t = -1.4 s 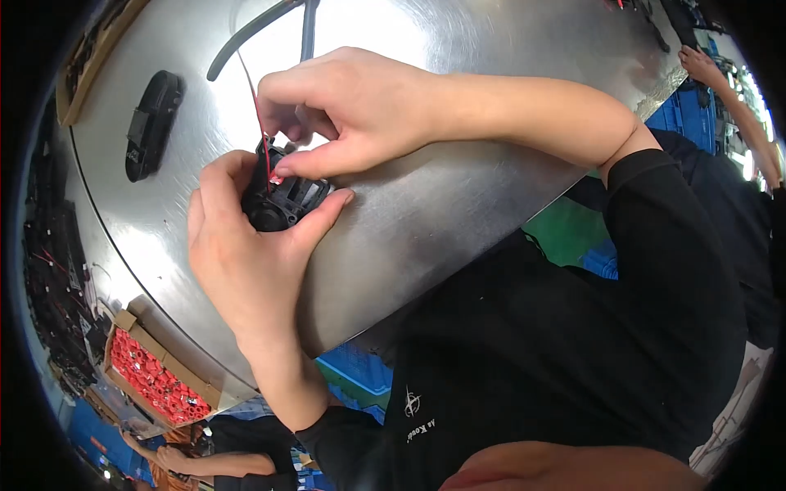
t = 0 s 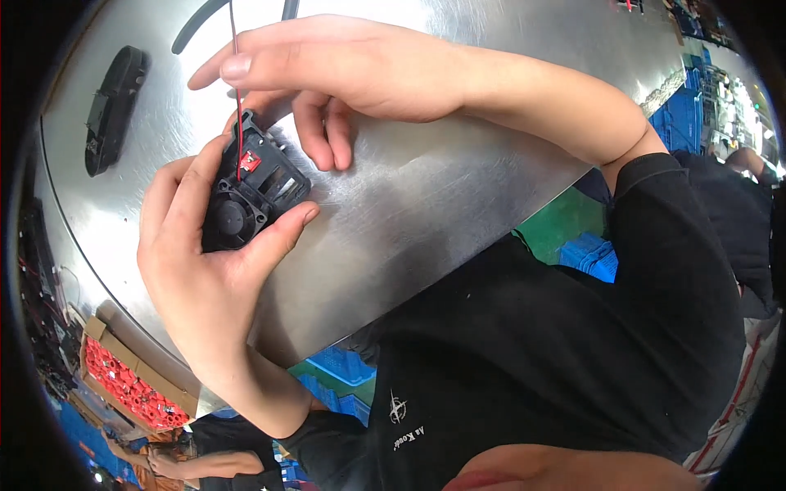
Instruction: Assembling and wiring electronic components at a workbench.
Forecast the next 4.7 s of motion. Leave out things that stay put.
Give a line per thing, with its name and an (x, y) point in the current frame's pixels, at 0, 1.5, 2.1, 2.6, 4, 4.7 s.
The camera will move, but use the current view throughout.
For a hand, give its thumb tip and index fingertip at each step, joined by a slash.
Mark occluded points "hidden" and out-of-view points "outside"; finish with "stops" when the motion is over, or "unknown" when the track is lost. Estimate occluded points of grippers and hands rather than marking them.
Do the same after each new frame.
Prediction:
black plastic housing with fan and wires: (252, 194) (236, 201) (246, 189) (256, 185) (303, 188) (297, 125)
left hand: (294, 208)/(221, 138) (295, 243)/(188, 139) (295, 206)/(209, 124) (288, 198)/(215, 136) (334, 201)/(274, 137) (342, 144)/(277, 86)
right hand: (222, 72)/(216, 94) (281, 151)/(168, 45) (286, 154)/(181, 25) (284, 98)/(213, 80) (297, 139)/(240, 104) (454, 245)/(454, 244)

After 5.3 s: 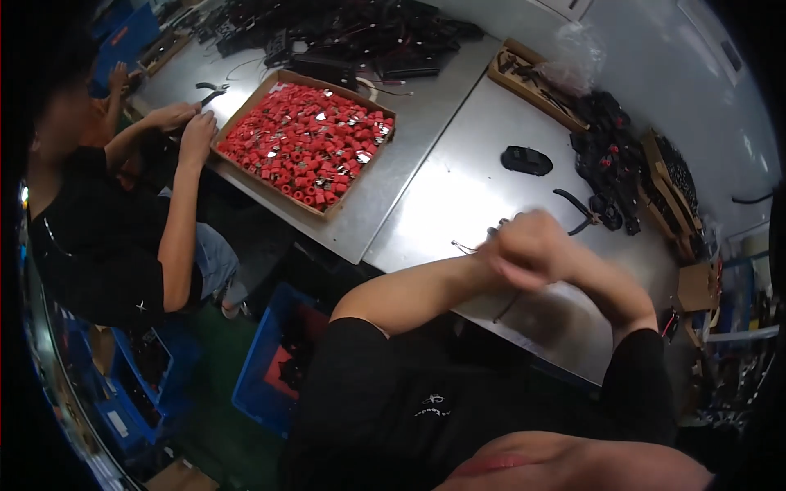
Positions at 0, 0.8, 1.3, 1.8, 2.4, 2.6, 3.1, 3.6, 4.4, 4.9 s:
black plastic housing with fan and wires: (496, 233) (534, 247) (558, 256) (554, 253) (541, 258) (541, 260) (542, 261) (542, 259) (535, 253) (536, 255)
left hand: (552, 273)/(551, 243) (555, 262)/(551, 247) (549, 263)/(550, 243) (554, 277)/(554, 243) (541, 283)/(545, 241) (538, 284)/(545, 239) (537, 282)/(549, 238) (538, 280)/(549, 236) (535, 273)/(548, 230) (534, 275)/(548, 229)
right hand: (491, 259)/(474, 247) (248, 129)/(247, 125) (256, 130)/(252, 128) (440, 159)/(428, 147) (572, 238)/(575, 231) (568, 247)/(569, 240) (565, 242)/(569, 237) (564, 245)/(567, 237) (553, 242)/(556, 232) (554, 242)/(557, 234)

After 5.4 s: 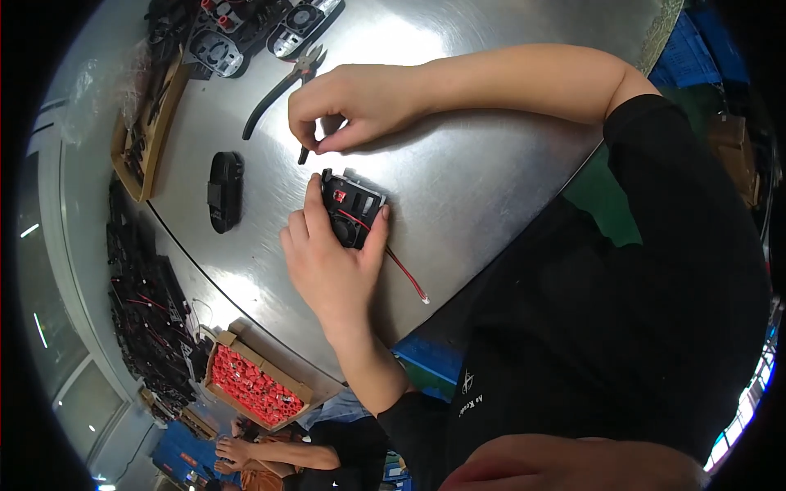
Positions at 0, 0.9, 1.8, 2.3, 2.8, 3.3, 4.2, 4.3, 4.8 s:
black plastic housing with fan and wires: (350, 211) (369, 200) (375, 178) (364, 172) (347, 221) (352, 215) (355, 209) (352, 208) (349, 203)
black-handled cutting pliers: (290, 86) (290, 86) (290, 86) (290, 86) (290, 86) (290, 86) (290, 86) (290, 86) (266, 122)
small red plastic piece: (317, 150) hidden hidden hidden hidden hidden hidden hidden (336, 189)
left hand: (382, 211)/(315, 179) (390, 203)/(325, 177) (394, 187)/(339, 177) (393, 185)/(340, 174) (379, 215)/(316, 188) (378, 212)/(317, 179) (378, 206)/(317, 174) stops
right hand: (329, 158)/(313, 151) (371, 177)/(350, 182) (365, 168)/(348, 176) (381, 144)/(353, 144) (334, 172)/(318, 171) (359, 194)/(347, 192) (356, 190)/(349, 185) (346, 185)/(336, 185) (282, 140)/(238, 123)

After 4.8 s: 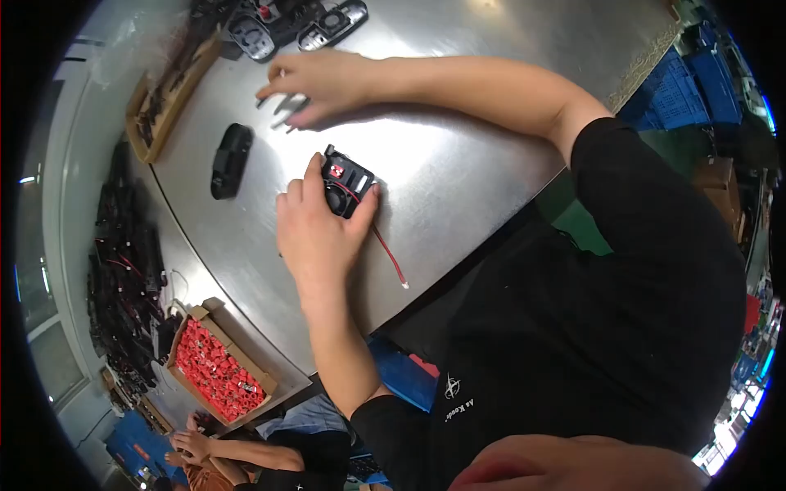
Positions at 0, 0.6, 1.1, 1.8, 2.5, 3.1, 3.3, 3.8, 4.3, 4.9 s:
black plastic housing with fan and wires: (345, 185) (344, 198) (345, 185) (346, 185) (348, 189) (344, 188) (343, 188) (340, 208) (343, 198) (347, 186)
black-handled cutting pliers: (282, 104) hidden hidden (364, 92) (318, 101) (317, 155) (312, 151) (301, 141) (275, 160) (253, 114)
left hand: (371, 190)/(317, 155) (372, 188)/(330, 171) (371, 188)/(325, 163) (376, 187)/(321, 153) (372, 183)/(326, 158) (376, 183)/(328, 175) (373, 181)/(326, 159) (371, 183)/(327, 170) (370, 185)/(332, 160) (379, 185)/(326, 168)
right hand: (294, 122)/(259, 98) (299, 150)/(234, 126) (266, 190)/(195, 129) (300, 57)/(259, 67) (269, 181)/(244, 176) (270, 198)/(242, 181) (256, 181)/(243, 167) (286, 194)/(256, 155) (247, 218)/(249, 169) (254, 101)/(239, 85)

